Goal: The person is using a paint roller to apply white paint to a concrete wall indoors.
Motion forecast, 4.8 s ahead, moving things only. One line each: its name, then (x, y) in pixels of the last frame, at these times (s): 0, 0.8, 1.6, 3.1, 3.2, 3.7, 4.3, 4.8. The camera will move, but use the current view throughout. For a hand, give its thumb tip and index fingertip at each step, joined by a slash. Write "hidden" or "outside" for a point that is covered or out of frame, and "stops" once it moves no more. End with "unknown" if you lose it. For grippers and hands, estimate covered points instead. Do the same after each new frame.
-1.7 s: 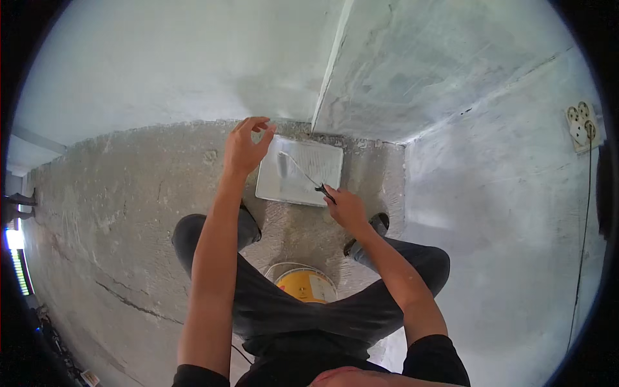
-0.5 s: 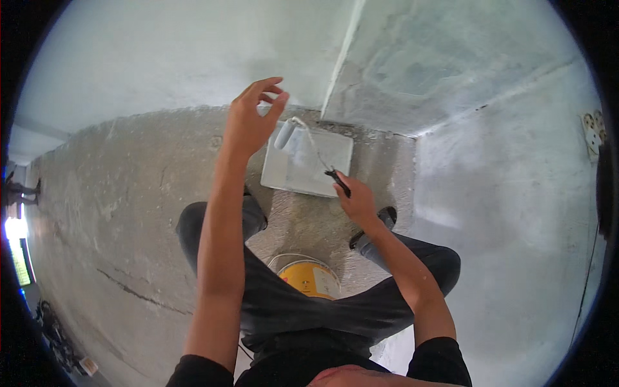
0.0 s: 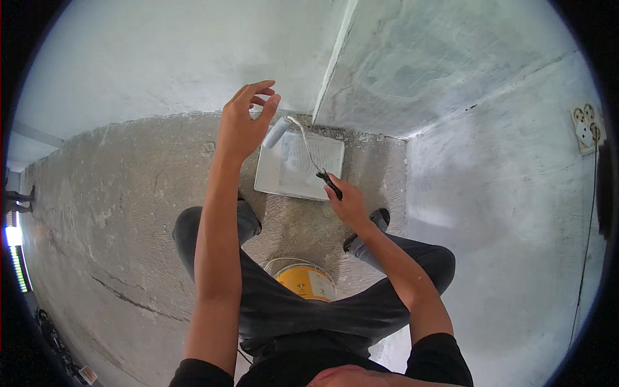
small paint roller with black handle: (308, 150) (311, 148) (322, 144) (308, 158) (312, 160) (354, 127) (491, 70) hidden
left hand: (276, 97)/(274, 83) (271, 95)/(268, 82) (264, 94)/(261, 81) (237, 84)/(233, 72) (231, 87)/(228, 76) (245, 86)/(241, 75) (262, 83)/(258, 71) (251, 84)/(249, 71)
right hand: (329, 188)/(332, 175) (331, 187)/(335, 174) (332, 186)/(336, 180) (323, 177)/(328, 179) (329, 180)/(334, 181) (364, 174)/(368, 170) (471, 127)/(472, 116) (525, 46)/(527, 39)

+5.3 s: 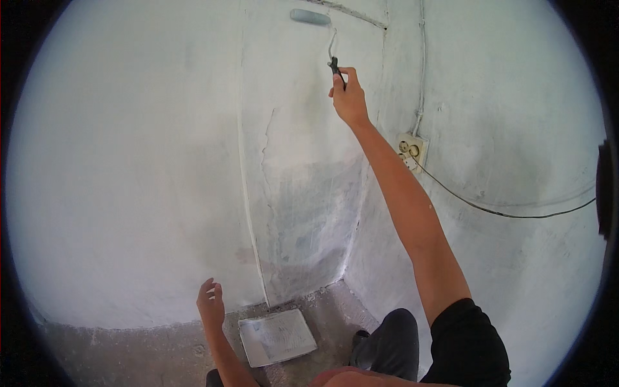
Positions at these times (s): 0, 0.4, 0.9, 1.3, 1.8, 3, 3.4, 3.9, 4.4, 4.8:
small paint roller with black handle: (331, 45) (328, 117) (322, 214) (322, 196) (325, 214) (311, 206) (308, 275) (321, 279) (333, 240) (331, 248)
left hand: (218, 286)/(211, 279) (220, 286)/(212, 278) (219, 288)/(209, 280) (217, 288)/(208, 280) (214, 289)/(207, 282) (211, 292)/(203, 285) (208, 291)/(200, 284) (211, 292)/(203, 286) (218, 297)/(217, 291) (223, 285)/(213, 281)
right hand: (336, 79)/(339, 75) (332, 155)/(336, 148) (326, 248)/(330, 238) (328, 232)/(331, 222) (328, 253)/(331, 243) (314, 243)/(318, 234) (316, 300)/(319, 293) (327, 302)/(329, 297) (339, 275)/(339, 268) (335, 280)/(338, 273)

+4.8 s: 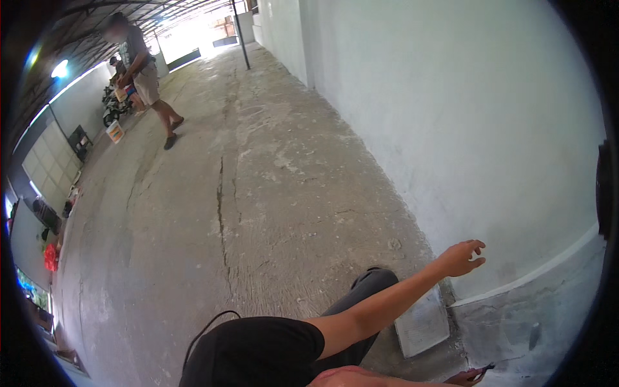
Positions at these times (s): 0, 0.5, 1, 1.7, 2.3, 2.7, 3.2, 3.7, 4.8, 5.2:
small paint roller with black handle: (511, 355) (513, 353) (507, 342) (460, 344) (457, 344) (494, 346) (505, 345) (479, 359) (509, 367) hidden
left hand: (483, 260)/(483, 247) (464, 255)/(471, 249) (478, 253)/(478, 241) (480, 256)/(480, 245) (480, 260)/(481, 249) (482, 265)/(484, 253) (481, 262)/(482, 250) (482, 268)/(484, 256) (480, 268)/(483, 257) (478, 262)/(481, 251)
right hand: (478, 367)/(483, 368) (471, 362)/(480, 358) (478, 355)/(480, 356) (438, 353)/(438, 356) (440, 353)/(436, 356) (467, 359)/(465, 358) (475, 359)/(478, 357) (455, 370)/(455, 372) (479, 376)/(483, 377) unknown

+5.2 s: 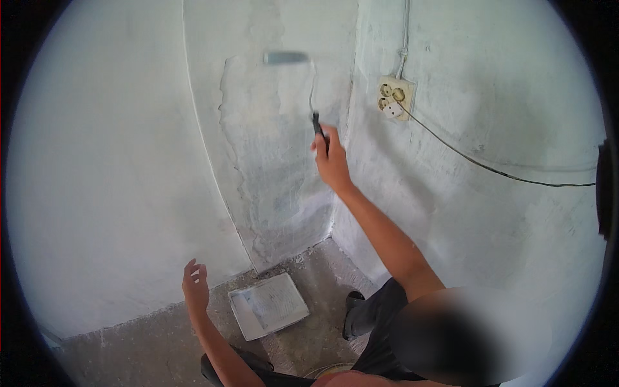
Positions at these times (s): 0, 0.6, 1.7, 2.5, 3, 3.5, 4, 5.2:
small paint roller with black handle: (312, 95) (316, 102) outside (310, 2) (304, 63) outside (295, 141) (324, 122)
right hand: (318, 138)/(320, 130) (326, 145)/(329, 136) (332, 14)/(336, 11) (319, 41)/(323, 36) (315, 110)/(319, 100) (289, 34)/(296, 28) (306, 181)/(310, 169) (328, 162)/(332, 152)

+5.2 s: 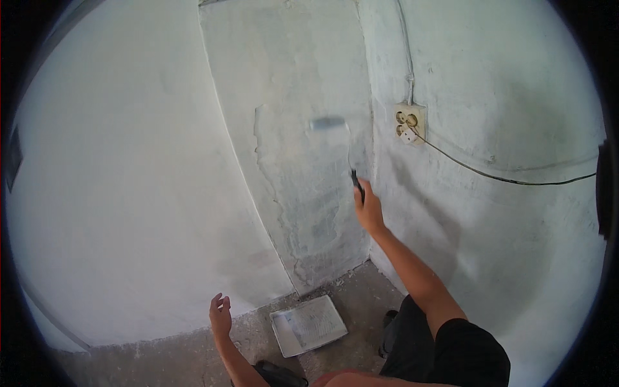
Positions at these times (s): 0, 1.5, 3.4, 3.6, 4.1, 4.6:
small paint roller with black handle: (349, 153) (359, 185) (338, 32) (353, 107) (369, 182) (371, 115)
right hand: (356, 190)/(360, 180) (367, 218)/(370, 210) (352, 61)/(355, 55) (368, 143)/(370, 135) (376, 216)/(379, 208) (380, 155)/(382, 149)

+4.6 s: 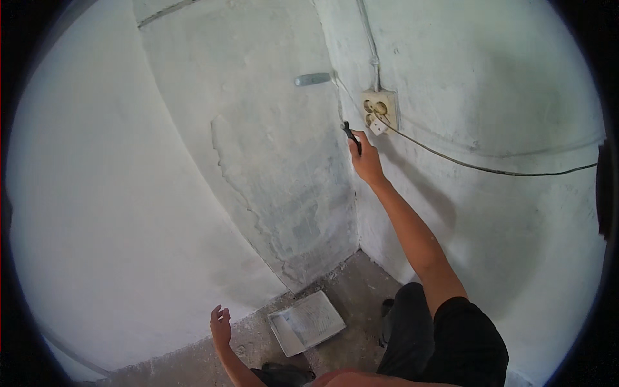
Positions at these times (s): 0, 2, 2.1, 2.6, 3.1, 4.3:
small paint roller with black handle: (339, 105) (287, 297) (297, 295) (323, 303) (304, 292) (311, 323)
left hand: (225, 310)/(220, 307) (220, 314)/(215, 314) (219, 315)/(215, 315) (220, 315)/(216, 316) (223, 312)/(220, 312) (219, 338)/(215, 339)
right hand: (353, 148)/(355, 141) (319, 290)/(317, 283) (324, 288)/(323, 281) (341, 296)/(336, 292) (333, 292)/(330, 285) (296, 310)/(296, 301)

